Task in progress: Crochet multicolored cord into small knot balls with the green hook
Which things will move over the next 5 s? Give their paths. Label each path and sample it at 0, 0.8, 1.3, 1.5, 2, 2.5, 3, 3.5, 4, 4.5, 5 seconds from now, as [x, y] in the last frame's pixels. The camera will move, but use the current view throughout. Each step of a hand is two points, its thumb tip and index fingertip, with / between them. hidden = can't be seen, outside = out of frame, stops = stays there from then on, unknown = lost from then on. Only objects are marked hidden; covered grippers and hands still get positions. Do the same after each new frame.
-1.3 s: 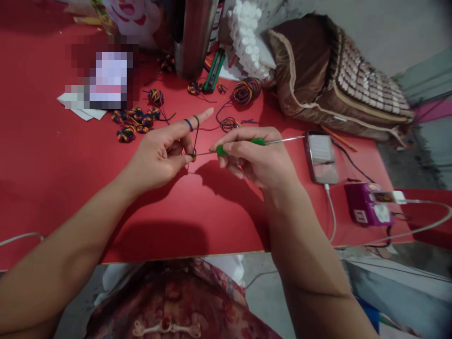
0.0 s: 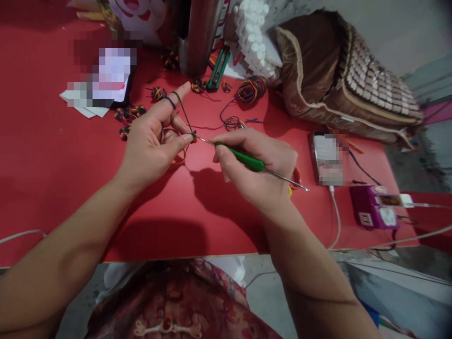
green-handled crochet hook: [240, 157] [250, 158] [238, 164] [234, 171] [251, 146] [237, 165] [221, 177] [229, 174] [223, 176] [214, 180] [244, 154]
left hand: [192, 140]/[200, 90] [199, 145]/[220, 100] [189, 136]/[190, 81] [186, 140]/[190, 91] [191, 147]/[218, 89] [198, 132]/[190, 84] [199, 131]/[184, 85] [199, 133]/[191, 78] [199, 133]/[189, 90] [197, 133]/[188, 98] [195, 142]/[210, 93]
right hand: [217, 147]/[207, 151] [217, 141]/[211, 152] [211, 151]/[198, 152] [210, 159]/[193, 158] [221, 136]/[218, 144] [211, 150]/[199, 151] [207, 156]/[197, 150] [209, 155]/[193, 158] [206, 158]/[191, 155] [204, 160]/[191, 156] [215, 139]/[210, 149]

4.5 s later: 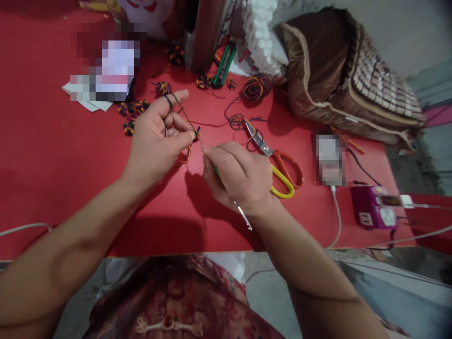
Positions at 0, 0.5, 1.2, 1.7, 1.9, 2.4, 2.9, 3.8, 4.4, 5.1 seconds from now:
green-handled crochet hook: [220, 177] [251, 151] [257, 140] [253, 144] [246, 139] [239, 139] [239, 137] [225, 157] [234, 160] [242, 161]
multicolored cord crochet piece: [196, 136] [199, 135] [200, 139] [203, 134] [202, 124] [197, 124] [199, 124] [203, 132] [205, 131] [192, 126]
left hand: [202, 129]/[195, 94] [201, 138]/[220, 87] [208, 137]/[205, 91] [212, 134]/[205, 85] [211, 123]/[201, 82] [212, 133]/[203, 75] [214, 128]/[201, 74] [227, 129]/[201, 70] [224, 135]/[217, 73] [199, 130]/[199, 81]
right hand: [210, 156]/[197, 152] [222, 135]/[217, 145] [231, 131]/[226, 136] [233, 128]/[222, 131] [230, 123]/[222, 126] [225, 119]/[217, 128] [224, 121]/[215, 124] [194, 152]/[199, 138] [206, 156]/[205, 132] [220, 156]/[204, 139]

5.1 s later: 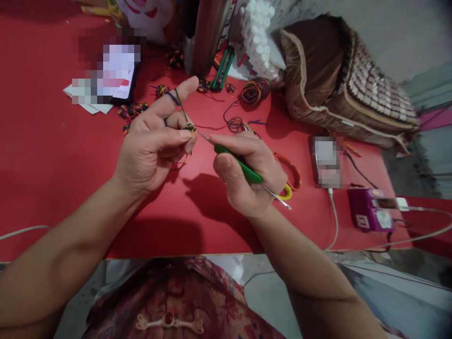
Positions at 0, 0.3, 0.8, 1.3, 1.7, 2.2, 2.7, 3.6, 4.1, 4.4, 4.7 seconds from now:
green-handled crochet hook: [239, 165] [241, 166] [239, 169] [249, 157] [244, 146] [241, 145] [238, 146] [237, 157] [255, 156] [263, 152] [260, 147]
multicolored cord crochet piece: [191, 130] [186, 130] [179, 136] [180, 146] [197, 132] [198, 132] [197, 130] [197, 132] [193, 137] [195, 143] [199, 142]
left hand: [198, 134]/[198, 85] [189, 131]/[202, 87] [178, 136]/[205, 104] [179, 145]/[213, 123] [211, 138]/[208, 90] [207, 134]/[201, 99] [210, 130]/[199, 92] [212, 131]/[200, 100] [199, 137]/[203, 100] [203, 143]/[209, 116] [211, 143]/[212, 111]
right hand: [218, 159]/[203, 142] [218, 159]/[201, 144] [210, 165]/[198, 153] [230, 152]/[209, 147] [224, 132]/[207, 130] [226, 134]/[214, 129] [223, 135]/[212, 130] [214, 152]/[206, 134] [227, 151]/[218, 139] [240, 148]/[227, 140] [241, 135]/[224, 136]

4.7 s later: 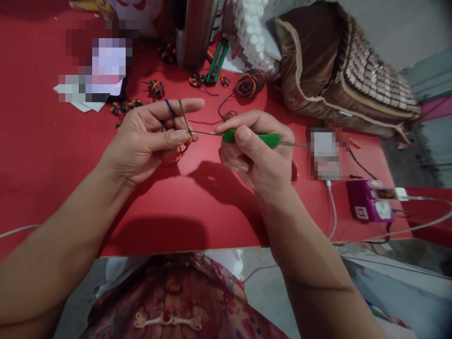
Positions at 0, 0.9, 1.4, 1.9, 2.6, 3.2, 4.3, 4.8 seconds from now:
green-handled crochet hook: [251, 138] [231, 155] [247, 152] [253, 148] [250, 149] [247, 149] [235, 146] [228, 153]
multicolored cord crochet piece: [190, 136] [191, 127] [178, 135] [180, 139] [199, 129] [179, 134] [195, 145] [193, 148]
left hand: [202, 136]/[203, 104] [199, 127]/[194, 98] [184, 130]/[191, 109] [182, 136]/[192, 114] [212, 130]/[199, 105] [181, 136]/[195, 113] [204, 144]/[208, 119] [220, 147]/[207, 127]
right hand: [230, 127]/[216, 129] [200, 150]/[195, 128] [216, 144]/[209, 134] [225, 138]/[217, 134] unknown

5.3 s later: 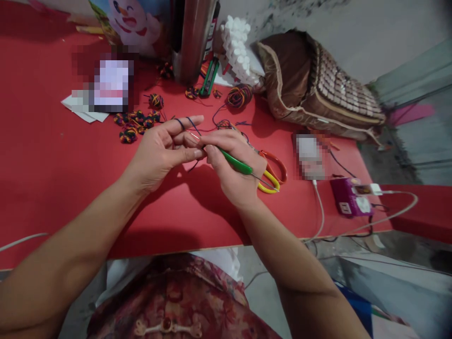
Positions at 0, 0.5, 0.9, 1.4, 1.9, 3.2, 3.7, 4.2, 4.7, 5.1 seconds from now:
green-handled crochet hook: [232, 160] [235, 153] [233, 155] [237, 154] [226, 160] [244, 146] stops
left hand: [211, 154]/[203, 121] [207, 148]/[202, 116] [206, 147]/[200, 114] [203, 147]/[200, 114] [207, 149]/[201, 114] [200, 155]/[210, 125] [204, 155]/[207, 123] [204, 152]/[206, 120] stops
right hand: [206, 145]/[194, 146] [212, 144]/[204, 138] [210, 146]/[200, 142] [213, 148]/[212, 143] [213, 153]/[198, 144] [235, 133]/[227, 144] [235, 130]/[229, 142] [236, 128]/[229, 142] [233, 129]/[227, 142] [231, 129]/[226, 142]

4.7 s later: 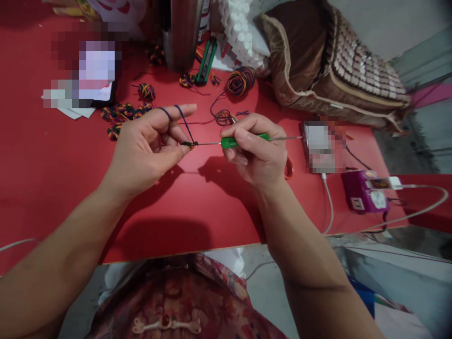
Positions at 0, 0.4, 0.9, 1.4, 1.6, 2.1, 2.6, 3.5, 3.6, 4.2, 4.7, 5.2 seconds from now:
green-handled crochet hook: [245, 140] [244, 141] [227, 159] [218, 160] [212, 169] [210, 170] [236, 148] [244, 143] [242, 144] [227, 139] stops
multicolored cord crochet piece: [189, 144] [189, 145] [183, 141] [183, 133] [184, 134] [182, 133] [182, 138] [187, 154] [188, 155] [191, 136] [185, 131] [187, 133]
left hand: [197, 147]/[200, 118] [199, 146]/[202, 116] [192, 145]/[190, 111] [193, 136]/[183, 110] [196, 138]/[187, 113] [194, 132]/[186, 95] [188, 144]/[195, 99] [197, 159]/[211, 130] [197, 160]/[212, 125] [203, 141]/[195, 103] [200, 138]/[192, 104] [198, 142]/[189, 106]
right hand: [232, 121]/[225, 136] [229, 121]/[224, 136] [209, 148]/[199, 156] [201, 155]/[186, 146] [195, 158]/[178, 149] [194, 159]/[183, 148] [217, 137]/[209, 140] [225, 126]/[222, 141] [230, 125]/[224, 142] [222, 119]/[214, 128] [221, 117]/[209, 128] [219, 121]/[209, 127]

